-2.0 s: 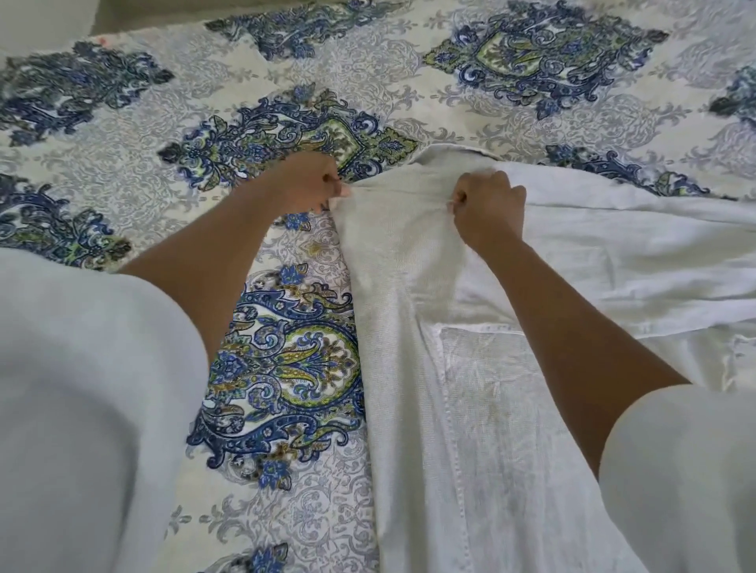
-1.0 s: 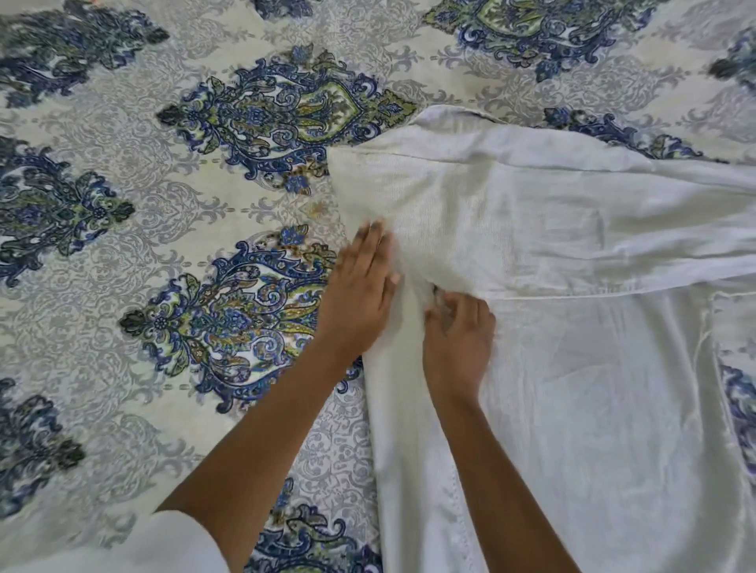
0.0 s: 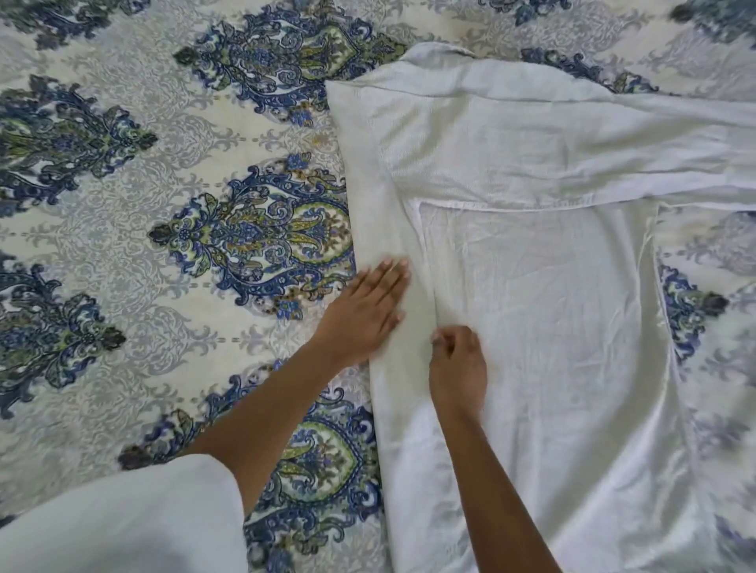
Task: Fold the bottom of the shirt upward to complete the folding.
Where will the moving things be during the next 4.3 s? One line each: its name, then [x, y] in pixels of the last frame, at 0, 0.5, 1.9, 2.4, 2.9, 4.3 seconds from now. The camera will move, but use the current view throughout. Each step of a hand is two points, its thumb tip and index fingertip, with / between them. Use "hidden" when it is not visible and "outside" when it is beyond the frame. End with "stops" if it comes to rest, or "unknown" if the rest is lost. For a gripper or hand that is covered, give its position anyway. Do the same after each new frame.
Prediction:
white long-sleeved shirt: [520, 289] [522, 279] [509, 298] [506, 283] [508, 285] [523, 290]
left hand: [401, 310]/[404, 274] [410, 473]/[409, 417] [449, 284]/[439, 249] [438, 219]/[430, 188] [446, 216]/[441, 175] [403, 497]/[404, 481]
right hand: [442, 331]/[439, 331] [466, 506]/[463, 496] [590, 318]/[581, 295] [679, 173]/[676, 163] [687, 163]/[705, 146] [448, 466]/[464, 478]

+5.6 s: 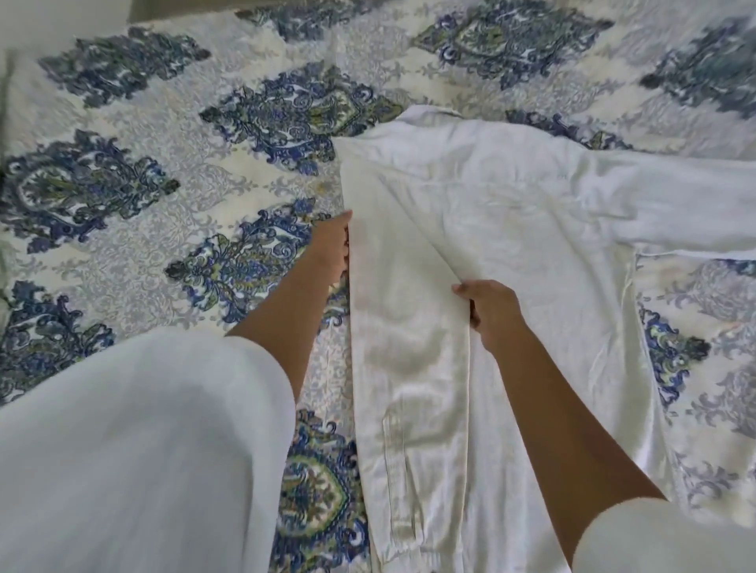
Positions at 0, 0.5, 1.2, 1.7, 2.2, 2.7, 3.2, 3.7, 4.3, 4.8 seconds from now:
white long-sleeved shirt: [484, 325] [485, 322] [497, 313] [497, 315] [497, 315] [497, 315] [497, 315] [498, 330] [518, 355] [554, 356]
left hand: [354, 213]/[365, 227] [366, 159]/[362, 161] [355, 155]/[349, 136] [384, 219]/[370, 185] [414, 256]/[414, 219] [398, 406]/[389, 360] [408, 565]/[395, 503] outside [540, 559]/[540, 523] outside/[624, 532]
right hand: [450, 291]/[456, 288] [451, 276]/[453, 288] [464, 271]/[468, 271] [432, 295]/[460, 272] [412, 311]/[437, 287] [411, 427]/[441, 393] [457, 536]/[480, 491] [455, 557]/[465, 564] outside/[671, 550] outside

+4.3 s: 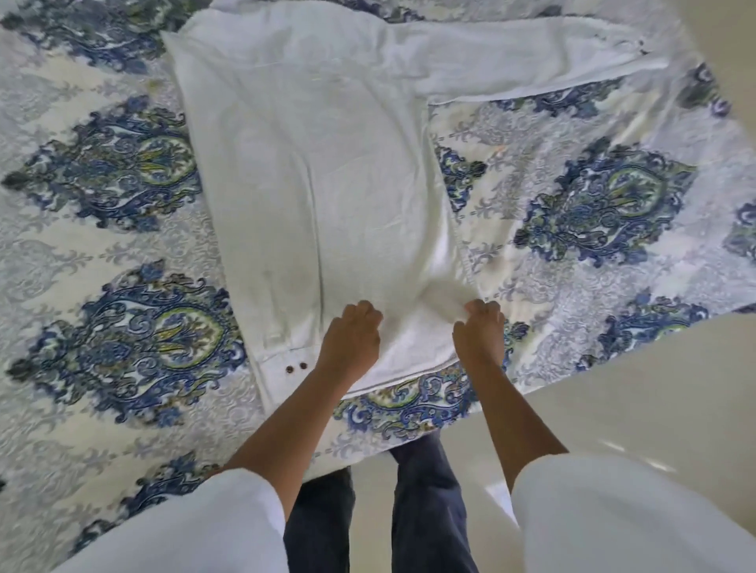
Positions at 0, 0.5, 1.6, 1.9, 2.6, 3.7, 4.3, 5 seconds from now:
white long-sleeved shirt: [331, 183] [349, 173] [342, 165] [385, 205] [315, 199] [309, 186] [313, 193] [313, 192]
left hand: [373, 328]/[376, 310] [429, 335]/[437, 304] [431, 121]/[412, 122] [427, 99]/[420, 103] [318, 120]/[323, 122] [387, 354]/[385, 347] [384, 359]/[384, 355] [387, 360]/[388, 359]
right hand: [463, 323]/[468, 307] [503, 344]/[497, 347] [462, 252]/[466, 255] [472, 259]/[472, 261] [382, 304]/[370, 286] [439, 375]/[430, 362] [444, 372]/[447, 373] [433, 375]/[434, 371]

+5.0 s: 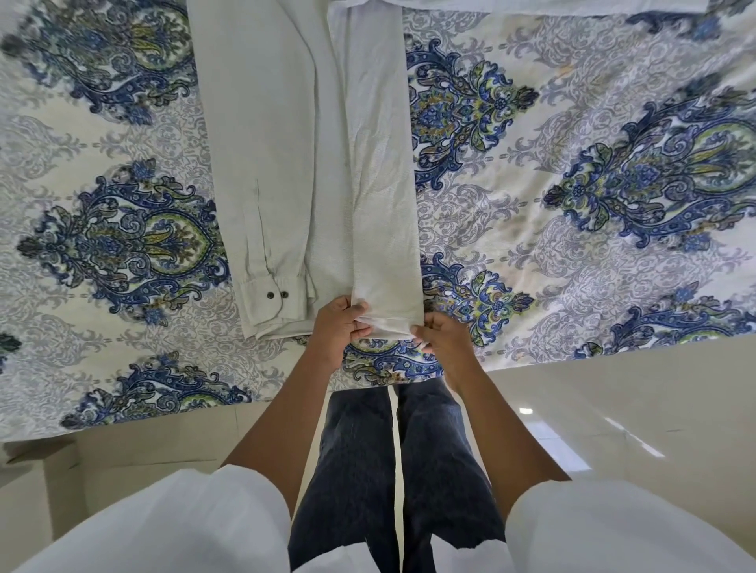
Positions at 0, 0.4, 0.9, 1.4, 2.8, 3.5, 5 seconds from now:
white long-sleeved shirt: [317, 100] [309, 94] [309, 94] [309, 94] [319, 83] [278, 69] [213, 33]
left hand: [368, 305]/[368, 304] [358, 272]/[339, 271] [376, 162]/[377, 125] [390, 89]/[396, 52] outside/[289, 6] [264, 67]/[287, 83] [243, 147]/[286, 181]
right hand: [412, 329]/[412, 326] [441, 297]/[443, 294] [395, 216]/[421, 190] [376, 150]/[399, 126] [340, 73]/[327, 78] [264, 177]/[269, 173] [284, 185]/[278, 156]

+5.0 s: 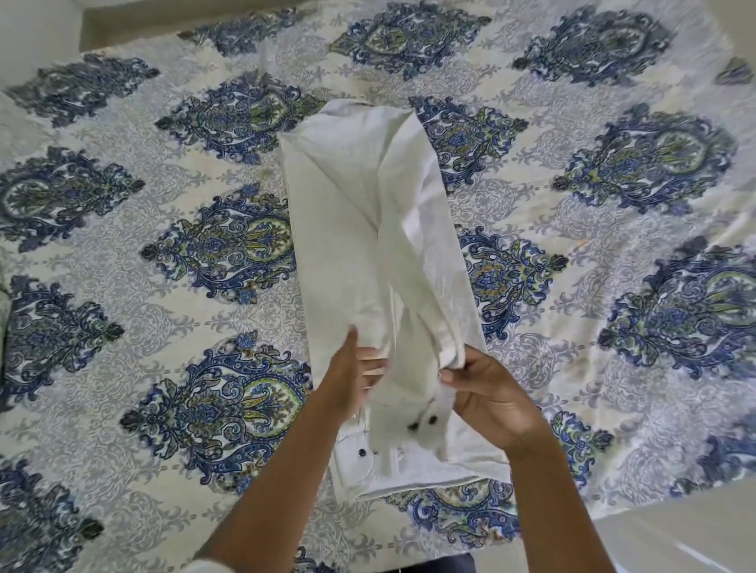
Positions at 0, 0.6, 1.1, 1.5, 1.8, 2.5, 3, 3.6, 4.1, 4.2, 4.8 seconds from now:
white long-sleeved shirt: [380, 278] [397, 275] [388, 265] [388, 269] [387, 267] [383, 263] [371, 258] stops
left hand: [354, 327]/[385, 349] [381, 243]/[379, 249] [425, 293]/[417, 308] [379, 302]/[380, 299] [381, 293]/[383, 292] [399, 213]/[403, 218] [370, 210]/[359, 206] [352, 192]/[360, 190] [360, 211]/[359, 219] [345, 216]/[349, 224] [357, 179]/[353, 180]
right hand: [436, 380]/[422, 354] [520, 407]/[494, 383] [473, 428]/[469, 405] [471, 448]/[457, 425] [484, 439]/[487, 436] [418, 202]/[426, 210] [411, 186]/[418, 190] [403, 130]/[409, 139] [397, 140]/[397, 146] [403, 139]/[402, 150] [419, 149]/[413, 151]

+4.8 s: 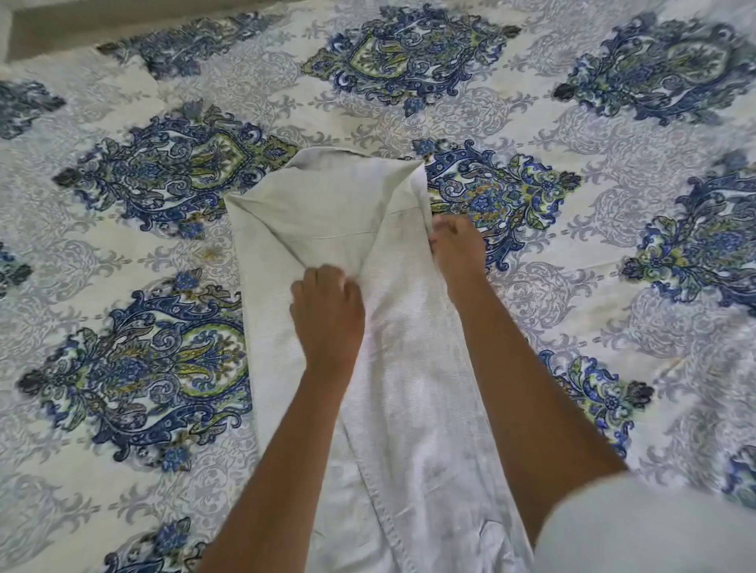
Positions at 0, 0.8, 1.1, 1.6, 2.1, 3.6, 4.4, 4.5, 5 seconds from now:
white long-sleeved shirt: [360, 384] [367, 385] [365, 378] [372, 381] [371, 373] [370, 386] [365, 381] stops
left hand: [341, 276]/[337, 273] [391, 167]/[399, 175] [377, 178]/[375, 179] [314, 340]/[327, 344] [368, 371]/[359, 329] outside [465, 556]/[452, 503] [429, 502]/[416, 446] [369, 334]/[362, 294]
right hand: [432, 223]/[423, 224] [419, 270]/[422, 277] [423, 266]/[425, 276] [434, 265]/[430, 275] [390, 356]/[398, 321] outside outside/[510, 564] [461, 550]/[454, 500] [423, 408]/[455, 373]

